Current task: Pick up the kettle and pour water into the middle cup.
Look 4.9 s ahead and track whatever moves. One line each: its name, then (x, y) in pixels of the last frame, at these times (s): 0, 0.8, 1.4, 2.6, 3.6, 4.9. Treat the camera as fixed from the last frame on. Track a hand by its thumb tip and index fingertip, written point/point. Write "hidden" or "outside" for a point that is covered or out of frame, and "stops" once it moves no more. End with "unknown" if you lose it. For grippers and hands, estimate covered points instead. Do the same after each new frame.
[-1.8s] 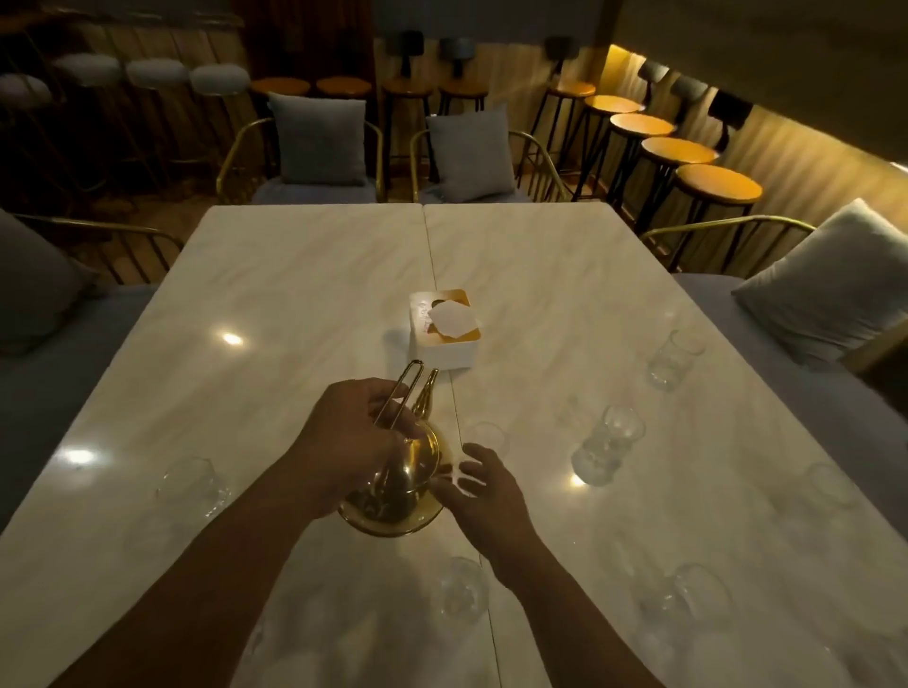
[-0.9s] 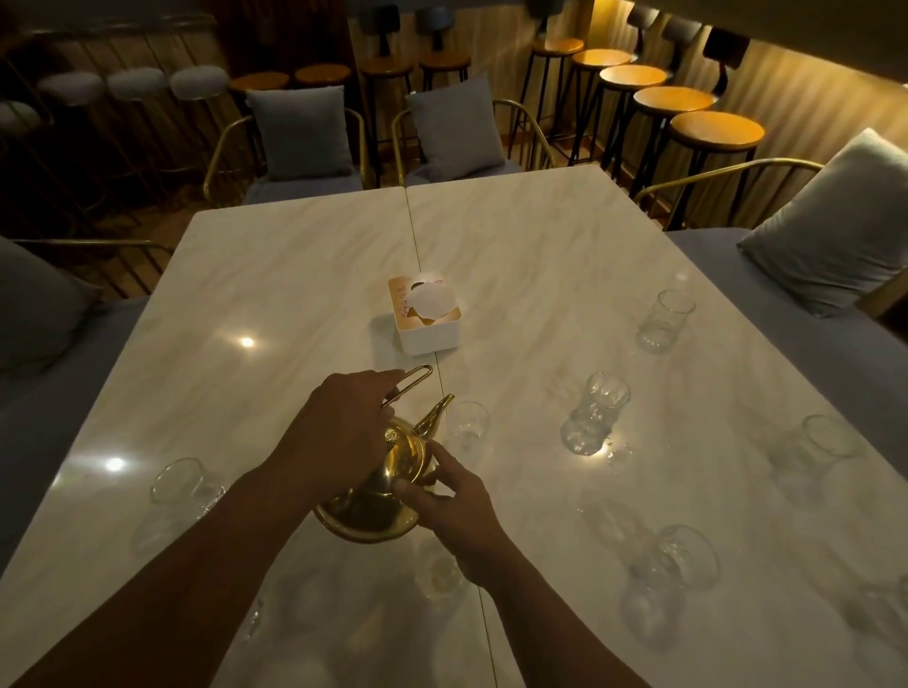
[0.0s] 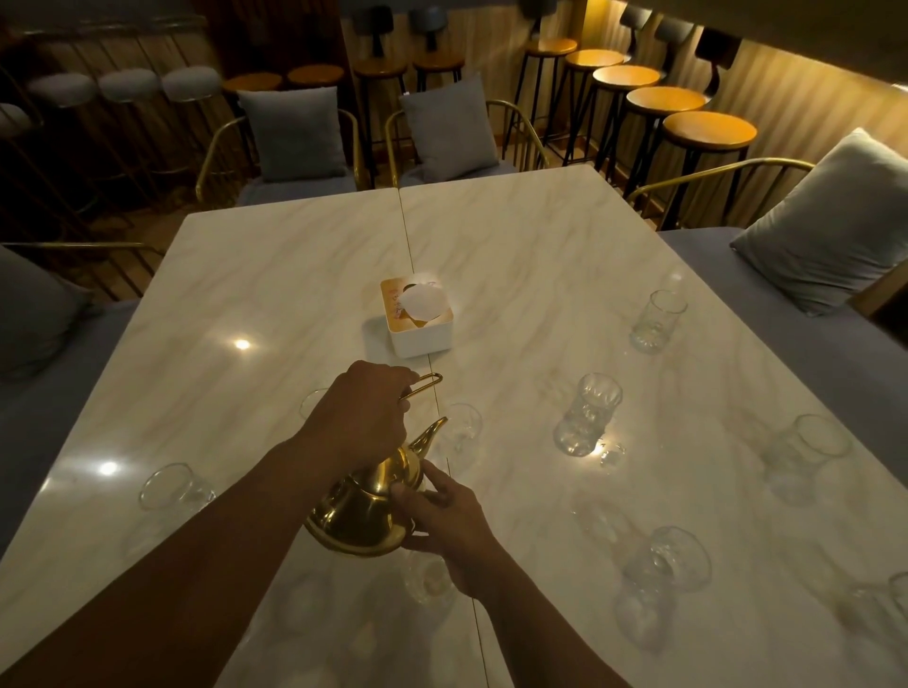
gold metal kettle: (366, 499) (363, 502) (363, 499) (378, 483) (574, 457) (575, 454)
left hand: (411, 407)/(416, 374) (412, 405)/(417, 374) (414, 400)/(420, 371) (384, 416)/(390, 371) (606, 381)/(600, 344) (619, 363)/(620, 346)
right hand: (385, 483)/(401, 458) (387, 484)/(395, 462) (390, 483)/(395, 461) (384, 487)/(419, 437) (578, 454)/(586, 411) (596, 440)/(587, 425)

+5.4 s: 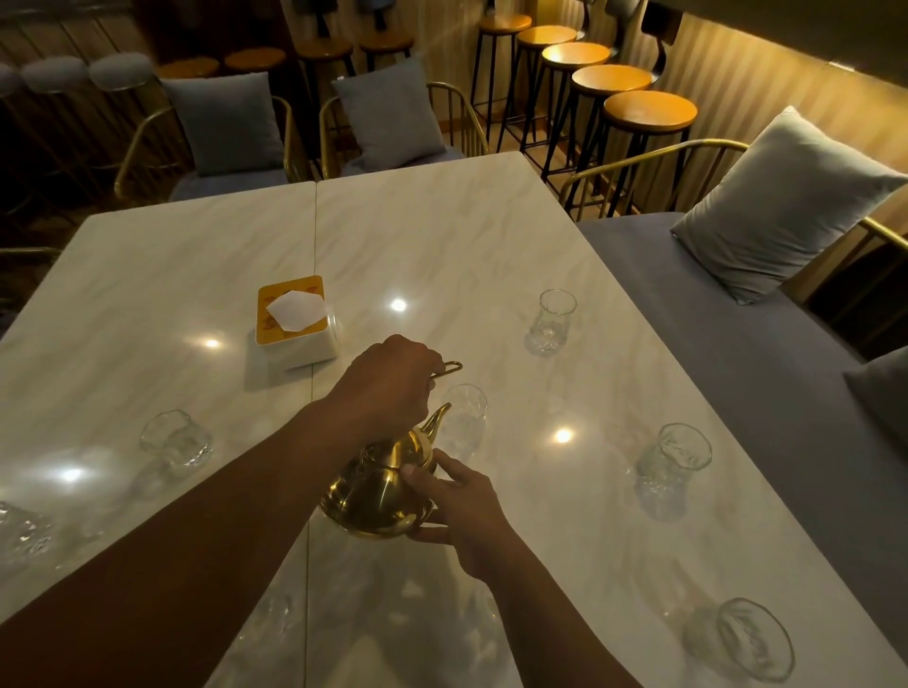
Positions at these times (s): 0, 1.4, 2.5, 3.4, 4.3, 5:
gold metal kettle: (377, 485) (376, 485) (350, 522) outside outside outside
left hand: (434, 379)/(444, 360) (434, 382)/(444, 364) (356, 466)/(363, 405) outside/(401, 635) outside/(482, 658) (512, 676)/(519, 634)
right hand: (402, 470)/(414, 452) (400, 469)/(416, 452) (353, 525)/(407, 461) outside outside outside

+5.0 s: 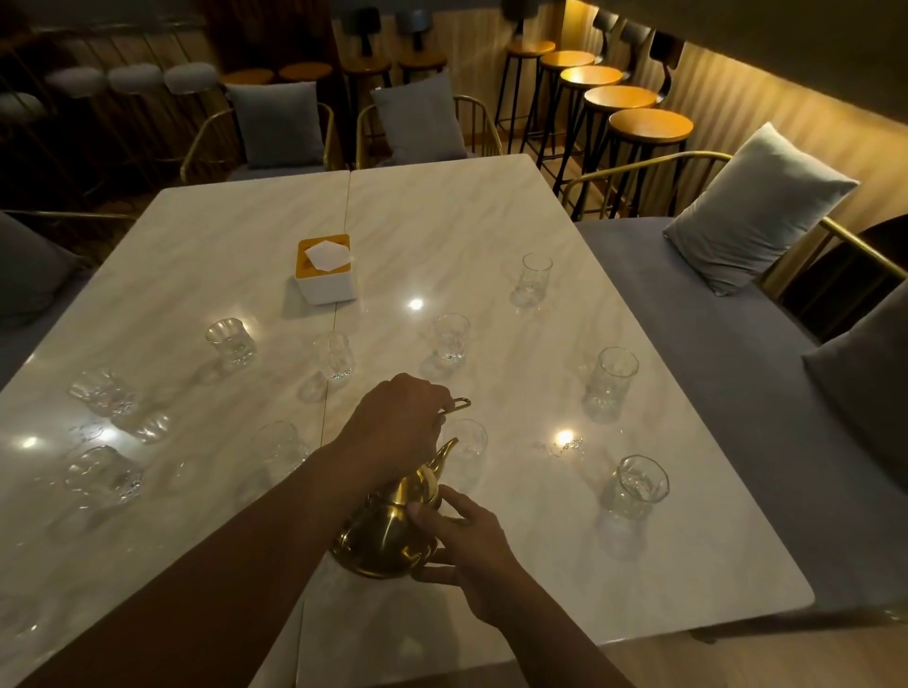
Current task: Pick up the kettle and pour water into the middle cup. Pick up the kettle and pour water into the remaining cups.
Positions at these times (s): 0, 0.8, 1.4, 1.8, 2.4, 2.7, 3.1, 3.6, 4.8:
gold metal kettle: (386, 522) (381, 519) (375, 523) (372, 523) (366, 517) (380, 510) (461, 518) (554, 528) (570, 525)
left hand: (447, 412)/(456, 399) (444, 408)/(451, 395) (441, 411)/(448, 396) (439, 410)/(446, 394) (412, 430)/(421, 399) (424, 439)/(435, 397) (511, 457)/(525, 422) (630, 467)/(639, 438) (673, 456)/(675, 427)
right hand: (405, 508)/(422, 486) (403, 506)/(426, 486) (398, 510)/(420, 489) (395, 507)/(417, 488) (386, 512)/(418, 475) (397, 511)/(431, 480) (468, 521)/(519, 484) (570, 530)/(598, 502) (590, 527)/(595, 510)

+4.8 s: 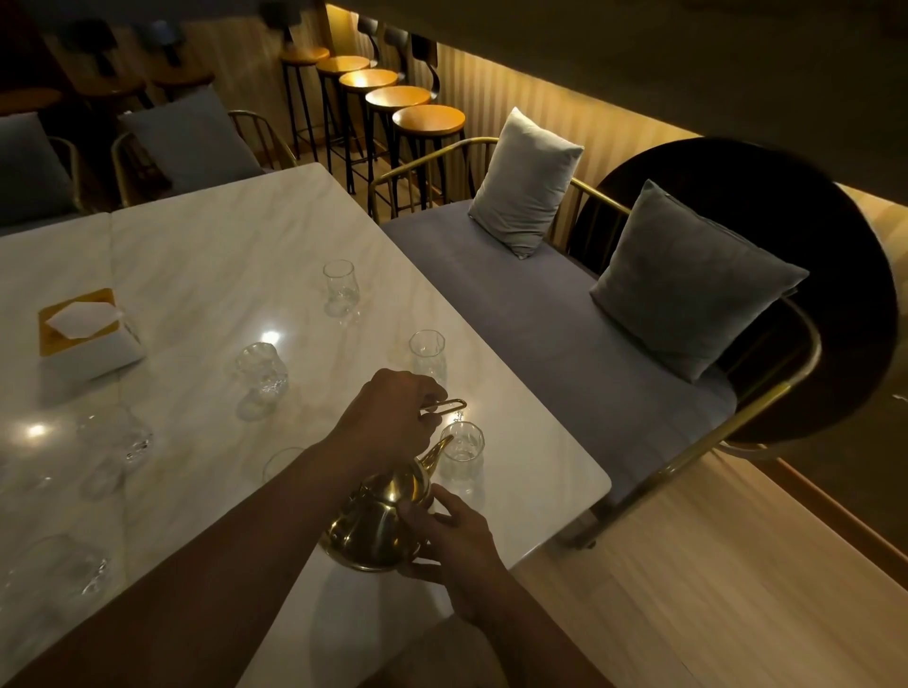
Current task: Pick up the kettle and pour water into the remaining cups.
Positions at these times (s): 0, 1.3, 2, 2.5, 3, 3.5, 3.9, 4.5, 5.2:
gold metal kettle: (377, 515) (374, 514) (374, 514) (372, 514) (393, 484) (448, 420) (476, 391) (506, 339) (522, 338)
left hand: (444, 417)/(444, 390) (444, 413)/(446, 385) (441, 413)/(445, 384) (430, 425)/(431, 394) (425, 396)/(419, 364) (448, 325)/(437, 293) (485, 292)/(475, 274) (511, 352)/(465, 314) (503, 338)/(483, 335)
right hand: (398, 508)/(411, 488) (397, 506)/(411, 489) (397, 507)/(411, 488) (389, 510)/(417, 482) (418, 477)/(434, 430) (459, 406)/(451, 362) (500, 347)/(498, 321) (543, 303)/(536, 284) (525, 303)/(512, 290)

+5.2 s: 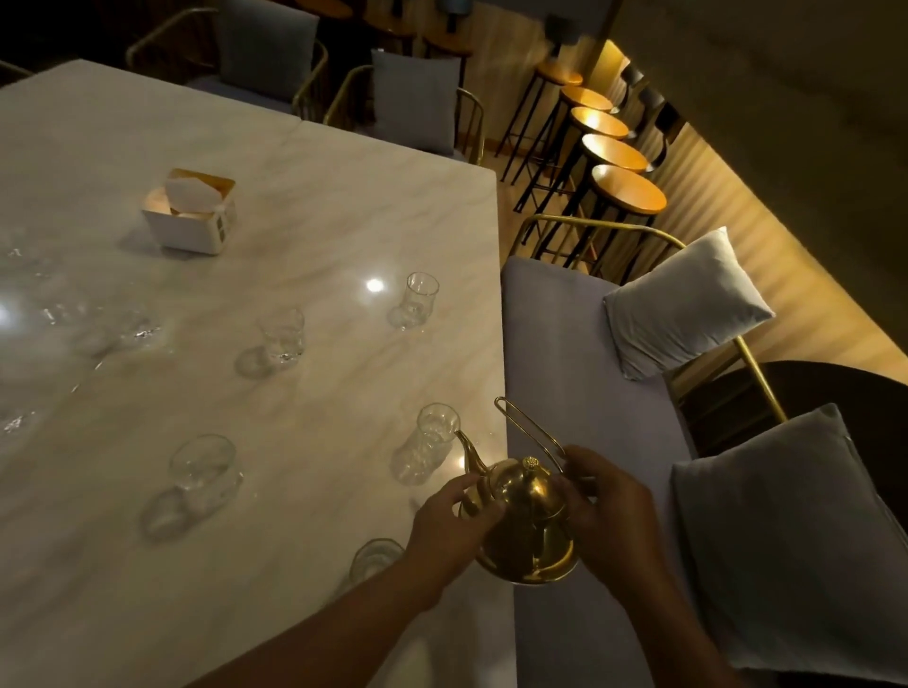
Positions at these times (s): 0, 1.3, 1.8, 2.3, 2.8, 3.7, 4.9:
gold metal kettle: (524, 519) (531, 494) (531, 493) (528, 492) (525, 492) (481, 511) (475, 316)
left hand: (504, 499)/(488, 473) (498, 468)/(486, 459) (496, 466)/(488, 459) (492, 464)/(484, 457) (489, 462)/(481, 456) (472, 484)/(464, 458) (463, 293)/(453, 282)
right hand: (556, 483)/(551, 456) (535, 422)/(532, 400) (528, 412)/(528, 391) (525, 407)/(523, 395) (521, 404)/(520, 396) (524, 487)/(532, 463) (496, 270)/(505, 252)

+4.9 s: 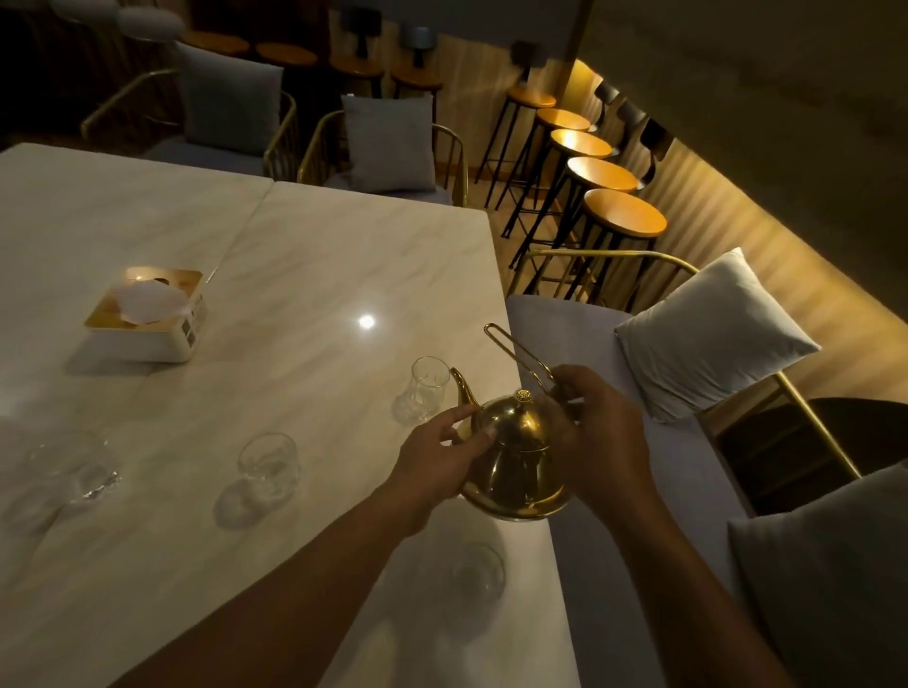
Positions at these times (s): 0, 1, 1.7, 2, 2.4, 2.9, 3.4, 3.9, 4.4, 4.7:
gold metal kettle: (516, 455) (504, 419) (507, 407) (508, 407) (510, 405) (511, 402) (512, 401) (511, 402) (507, 409) (496, 418)
left hand: (497, 424)/(479, 401) (477, 390)/(470, 388) (475, 383)/(470, 385) (478, 382)/(471, 386) (479, 381)/(473, 385) (481, 380)/(476, 384) (479, 379)/(477, 383) (478, 379)/(477, 384) (478, 381)/(473, 382) (478, 392)/(463, 379)
right hand: (539, 398)/(547, 369) (504, 345)/(507, 335) (494, 326)/(495, 315) (496, 324)/(497, 313) (495, 321)/(498, 307) (495, 321)/(497, 305) (494, 320)/(496, 306) (492, 319)/(495, 303) (500, 334)/(503, 311) (507, 372)/(507, 346)

